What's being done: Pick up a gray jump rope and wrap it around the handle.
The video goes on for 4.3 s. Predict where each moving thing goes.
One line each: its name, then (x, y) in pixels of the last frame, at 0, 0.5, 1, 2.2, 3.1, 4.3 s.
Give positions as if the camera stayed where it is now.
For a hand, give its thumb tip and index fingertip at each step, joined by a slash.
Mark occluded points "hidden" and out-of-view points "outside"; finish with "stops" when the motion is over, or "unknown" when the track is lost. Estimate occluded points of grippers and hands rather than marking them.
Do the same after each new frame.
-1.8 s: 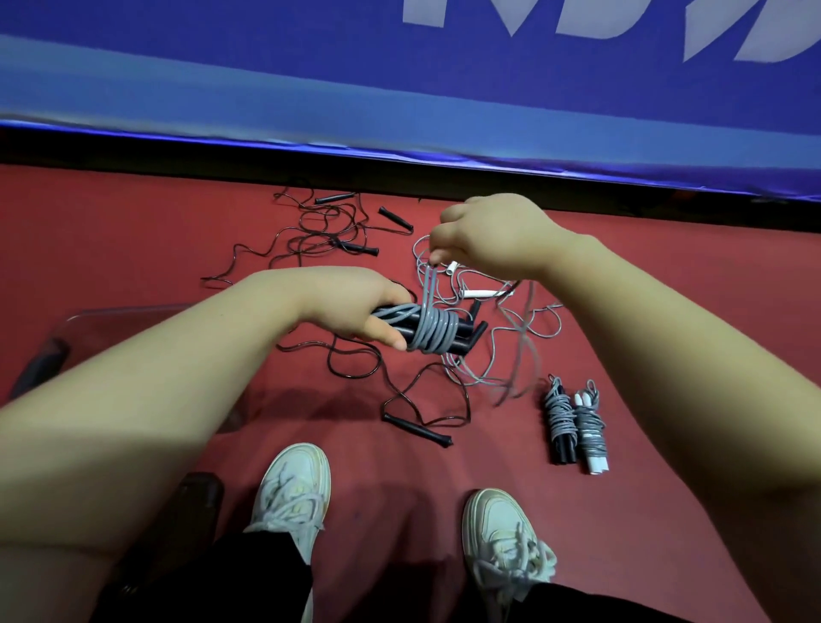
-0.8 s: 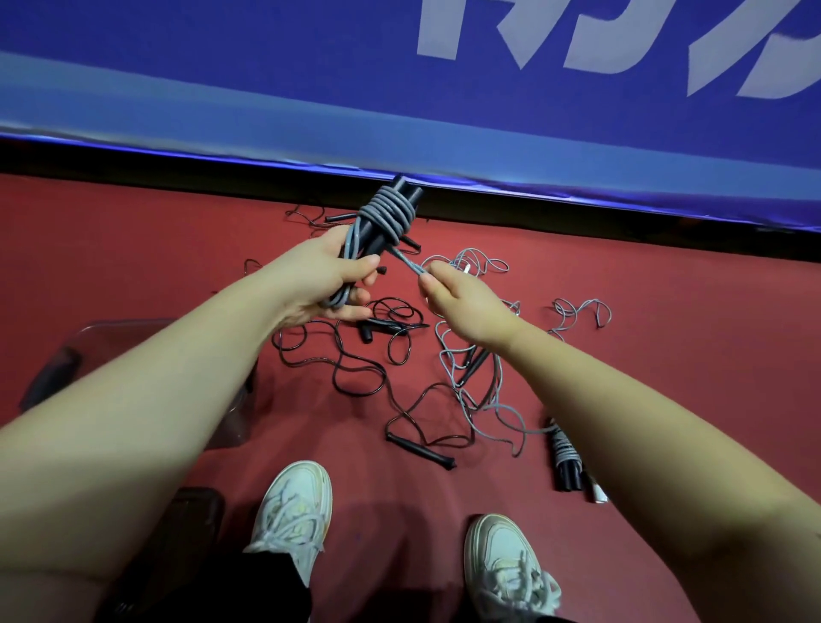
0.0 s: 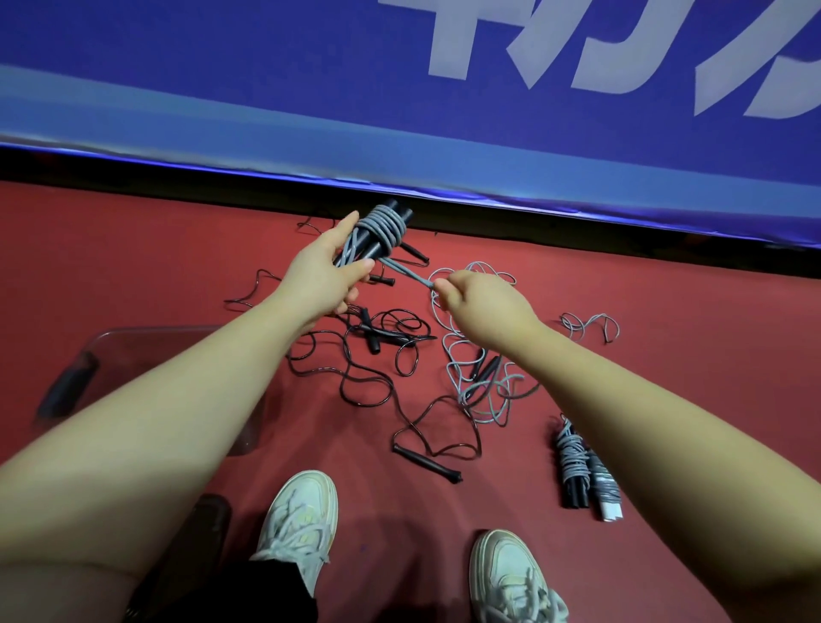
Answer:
gray jump rope with black handles: (377, 233) (422, 311) (460, 340) (372, 218) (436, 288) (413, 229)
left hand: (367, 263)/(353, 209) (395, 328)/(391, 317) (423, 366)/(411, 355) (353, 244)/(347, 217) (403, 300)/(408, 278) (375, 259)/(377, 238)
right hand: (434, 274)/(445, 302) (440, 255)/(435, 245) (442, 294)/(456, 305) (428, 308)/(415, 329) (440, 265)/(435, 265) (436, 289)/(421, 310)

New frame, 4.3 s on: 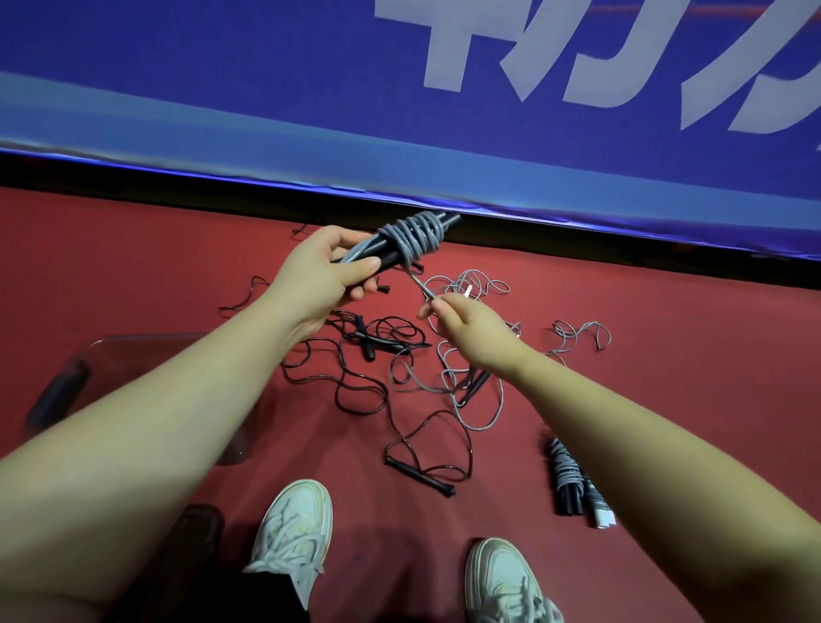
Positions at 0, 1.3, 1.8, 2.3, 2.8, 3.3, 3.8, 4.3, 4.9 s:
gray jump rope with black handles: (410, 239) (443, 345) (436, 242) (367, 272) (437, 373) (449, 250) (413, 281) (441, 340) (444, 225)
left hand: (373, 268)/(375, 248) (392, 345)/(405, 328) (399, 270)/(395, 255) (341, 286)/(334, 273) (399, 361)/(405, 352) (404, 271)/(397, 264) (381, 293)/(379, 282) (406, 319)/(412, 312) (404, 234)/(401, 235)
right hand: (432, 298)/(418, 318) (441, 281)/(450, 277) (417, 288)/(411, 294) (411, 313)/(396, 301) (420, 299)/(412, 285) (417, 289)/(416, 305) (411, 306)/(400, 316) (422, 302)/(434, 294) (403, 276)/(398, 290)

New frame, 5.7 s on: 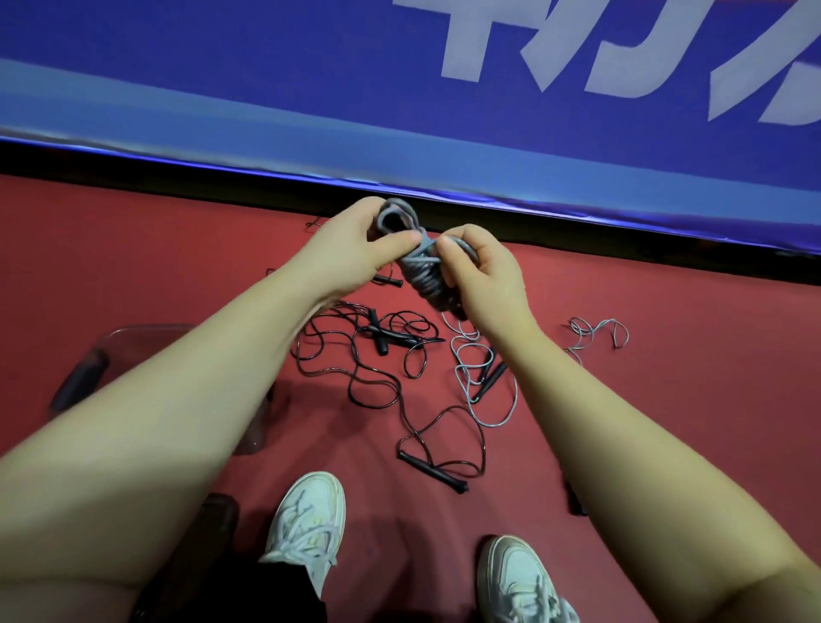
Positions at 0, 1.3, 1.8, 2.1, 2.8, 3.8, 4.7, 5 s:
gray jump rope with black handles: (422, 265) (414, 200) (413, 177) (422, 194) (441, 215) (450, 227) (461, 253) (467, 260)
left hand: (425, 233)/(416, 226) (398, 282)/(429, 209) (408, 265)/(442, 217) (406, 281)/(447, 216) (411, 290)/(451, 237) (416, 289)/(451, 256) (387, 301)/(460, 284) (399, 303)/(471, 290)
right hand: (435, 240)/(428, 253) (465, 168)/(460, 182) (490, 132)/(489, 122) (481, 137)/(479, 131) (492, 166)/(483, 152) (492, 183)/(526, 111) (505, 215)/(510, 178) (527, 205)/(512, 177)

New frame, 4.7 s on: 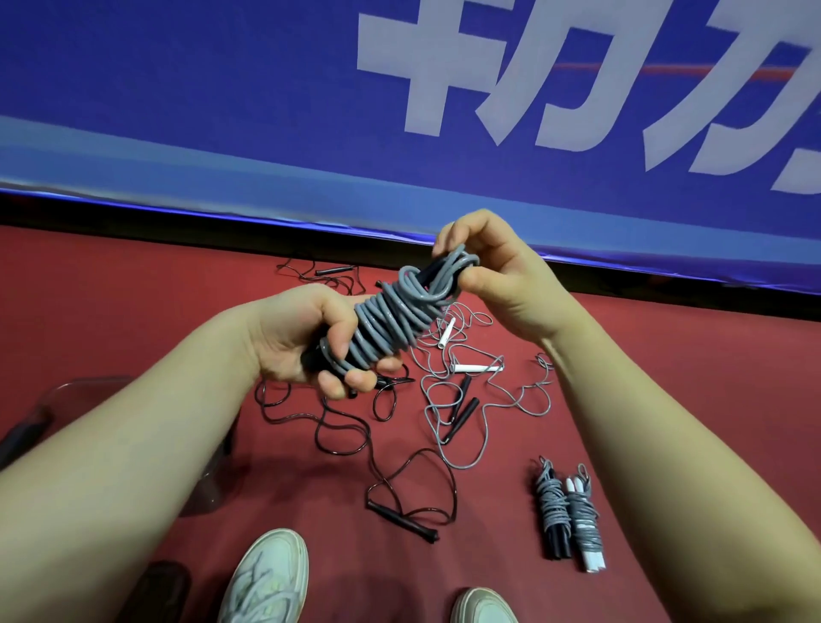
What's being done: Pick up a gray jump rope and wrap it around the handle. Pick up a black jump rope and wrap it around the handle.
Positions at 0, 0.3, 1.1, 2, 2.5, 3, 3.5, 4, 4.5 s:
gray jump rope with black handles: (391, 317) (392, 327) (409, 296) (399, 292) (468, 307) (528, 427) (515, 483) (518, 507) (518, 507)
black jump rope: (367, 438) (367, 438) (367, 438) (367, 438) (367, 438) (367, 438) (367, 438) (367, 438) (383, 480)
left hand: (331, 358)/(406, 338) (340, 362)/(413, 346) (380, 341)/(409, 312) (397, 342)/(382, 284) (462, 347)/(446, 288) (470, 396)/(454, 353) (459, 423)/(442, 393) (394, 432)/(383, 417) (373, 447)/(370, 443)
right hand: (440, 276)/(444, 241) (455, 269)/(443, 243) (471, 266)/(455, 253) (426, 278)/(430, 287) (460, 305)/(452, 303) (508, 435)/(519, 431) (516, 492)/(534, 484) (411, 521)/(422, 515) (400, 538)/(406, 506)

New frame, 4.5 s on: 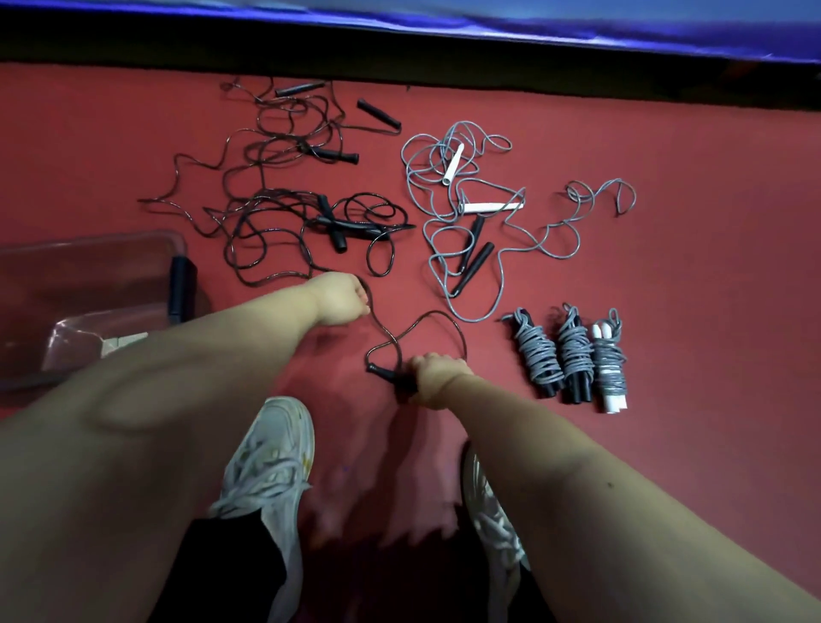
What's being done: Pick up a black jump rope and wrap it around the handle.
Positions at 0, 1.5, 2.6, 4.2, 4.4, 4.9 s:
black jump rope: (385, 339) (290, 75) (287, 133) outside outside outside
left hand: (366, 308)/(363, 303) (265, 101)/(288, 86) (226, 22)/(216, 42) outside outside outside
right hand: (407, 396)/(412, 364) outside (418, 127)/(367, 141) (296, 221)/(293, 182) (254, 181)/(282, 156) (360, 208)/(359, 203)

